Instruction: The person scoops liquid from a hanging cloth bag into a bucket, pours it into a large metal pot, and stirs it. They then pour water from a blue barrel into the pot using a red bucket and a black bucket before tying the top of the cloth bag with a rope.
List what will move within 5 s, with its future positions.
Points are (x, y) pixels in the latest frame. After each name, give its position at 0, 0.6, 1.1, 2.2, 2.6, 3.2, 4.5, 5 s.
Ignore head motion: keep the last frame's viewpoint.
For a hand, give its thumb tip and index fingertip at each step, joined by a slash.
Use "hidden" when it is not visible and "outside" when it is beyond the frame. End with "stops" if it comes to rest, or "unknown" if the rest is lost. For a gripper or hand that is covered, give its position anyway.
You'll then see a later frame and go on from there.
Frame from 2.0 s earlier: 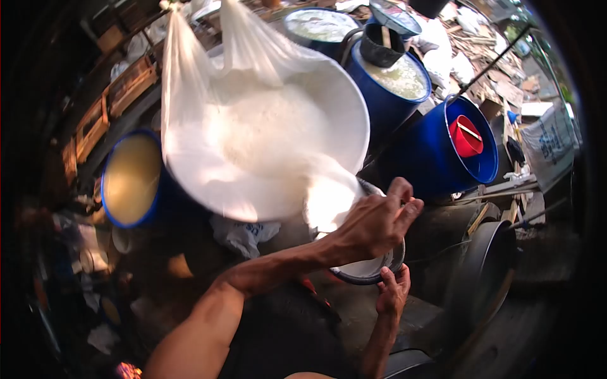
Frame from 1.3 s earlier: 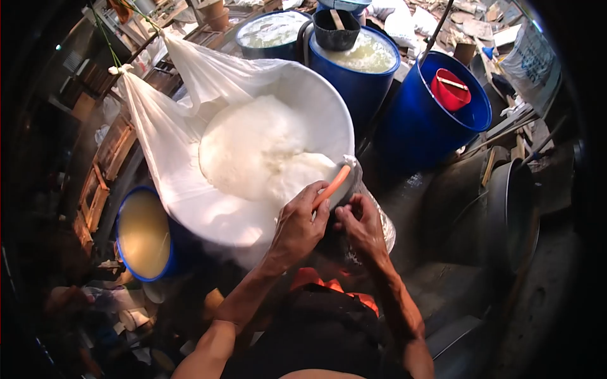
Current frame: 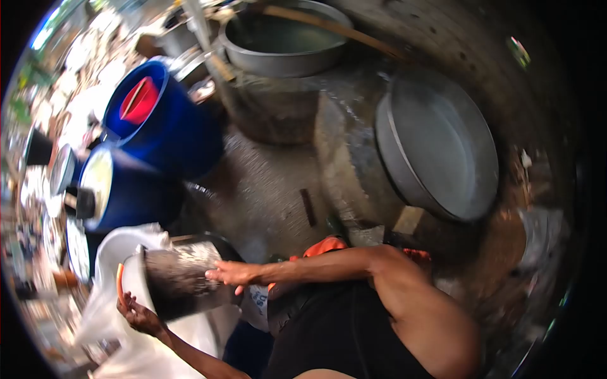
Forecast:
black bucket with orange handle grip: (185, 280) (403, 88) (474, 164) (433, 142) (452, 112) (293, 186) (102, 308) (100, 299)
left hand: (124, 294)/(124, 290) (426, 104)/(418, 92) (443, 162)/(443, 164) (467, 122)/(460, 121) (506, 77)/(494, 74) (335, 81)/(320, 92) (101, 328)/(104, 333) (153, 355)/(147, 347)
right hand: (207, 273)/(211, 267) (405, 141)/(404, 139) (460, 166)/(465, 160) (450, 183)/(448, 181) (486, 159)/(479, 152) (380, 166)/(364, 155) (95, 293)/(86, 284) (134, 334)/(127, 337)

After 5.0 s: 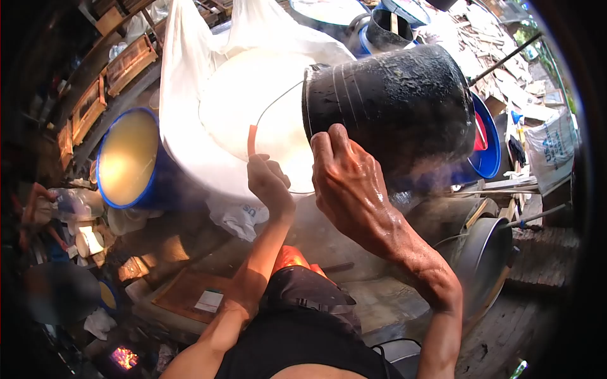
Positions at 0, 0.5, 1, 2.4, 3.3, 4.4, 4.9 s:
black bucket with orange handle grip: (389, 114) (466, 206) outside outside outside (383, 189) (381, 122)
left hand: (250, 149)/(257, 131) (500, 252)/(496, 239) outside outside unknown
right hand: (328, 167)/(326, 150) (464, 253)/(474, 246) outside outside outside (441, 216)/(444, 211) (431, 118)/(439, 114)

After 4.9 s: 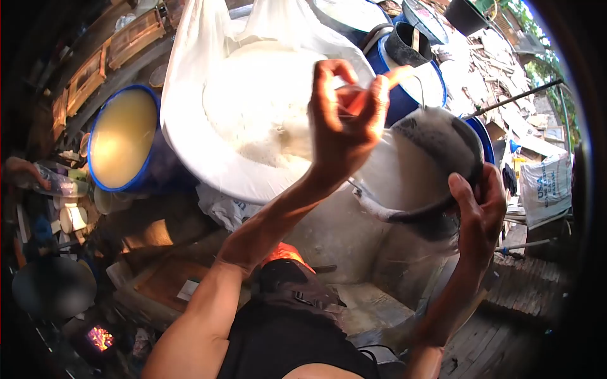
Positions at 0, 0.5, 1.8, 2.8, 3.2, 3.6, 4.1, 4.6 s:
black bucket with orange handle grip: (420, 171) (416, 136) outside (343, 374) outside outside outside (415, 284)
left hand: (382, 82)/(354, 76) (247, 139)/(265, 141) outside (356, 366)/(358, 364) outside outside outside (497, 327)/(491, 314)
right hand: (461, 173)/(467, 168) (345, 167)/(355, 155) outside (343, 364)/(342, 365) outside outside outside (415, 328)/(422, 315)

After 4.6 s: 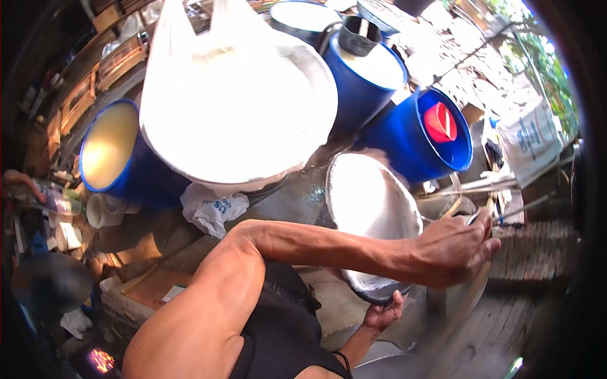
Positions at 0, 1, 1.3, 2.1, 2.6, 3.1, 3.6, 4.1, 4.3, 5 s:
black bucket with orange handle grip: (372, 226) (313, 54) (335, 37) (431, 170) outside outside (339, 376) outside outside (401, 353)
left hand: (494, 239)/(479, 230) (264, 21)/(248, 27) (224, 65)/(226, 72) (476, 207)/(482, 191) outside outside (352, 362)/(352, 359) outside outside outside
right hand: (397, 293)/(404, 278) (348, 42)/(360, 41) (279, 51)/(285, 37) (438, 239)/(448, 230) outside outside (342, 363)/(340, 365) outside outside outside

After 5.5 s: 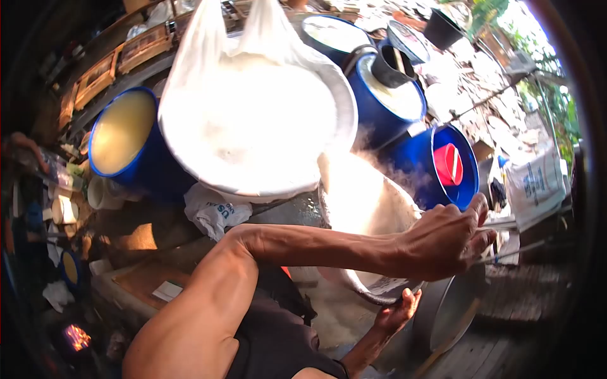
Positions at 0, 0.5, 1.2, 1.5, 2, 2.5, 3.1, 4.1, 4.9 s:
black bucket with orange handle grip: (372, 227) (366, 146) (380, 88) (380, 88) (444, 277) outside outside outside (385, 364)
left hand: (489, 233)/(476, 217) (381, 70)/(362, 61) (228, 93)/(236, 97) (214, 96)/(230, 101) (465, 331)/(467, 320) outside outside outside outside
right hand: (407, 291)/(415, 277) (420, 162)/(427, 160) (325, 81)/(340, 64) (322, 99)/(331, 87) (425, 331)/(431, 323) outside outside outside outside

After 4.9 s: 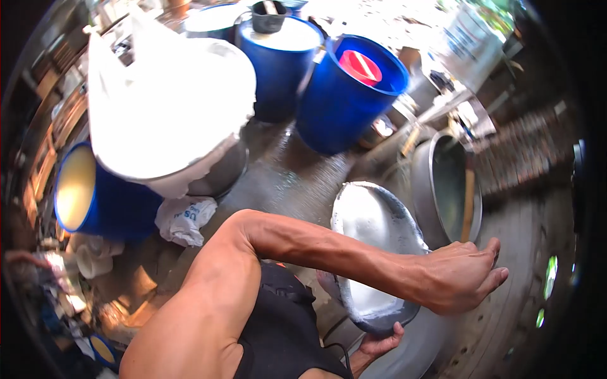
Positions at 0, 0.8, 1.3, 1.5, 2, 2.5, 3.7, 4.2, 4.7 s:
black bucket with orange handle grip: (377, 258) (214, 38) (245, 8) (226, 31) (205, 29) (415, 181) (356, 352) (376, 357) (431, 368)
left hand: (501, 271)/(481, 258) outside (134, 32)/(131, 40) (122, 66)/(128, 73) (152, 47)/(157, 44) (442, 239)/(443, 219) (361, 328)/(358, 325) (404, 359)/(402, 354) (477, 376)/(474, 370)
right hand: (400, 323)/(401, 305) (255, 40)/(265, 38) (179, 14)/(193, 6) (145, 51)/(155, 44) (203, 44)/(212, 35) (413, 263)/(425, 253) (356, 339)/(357, 341) (352, 369)/(351, 369) outside

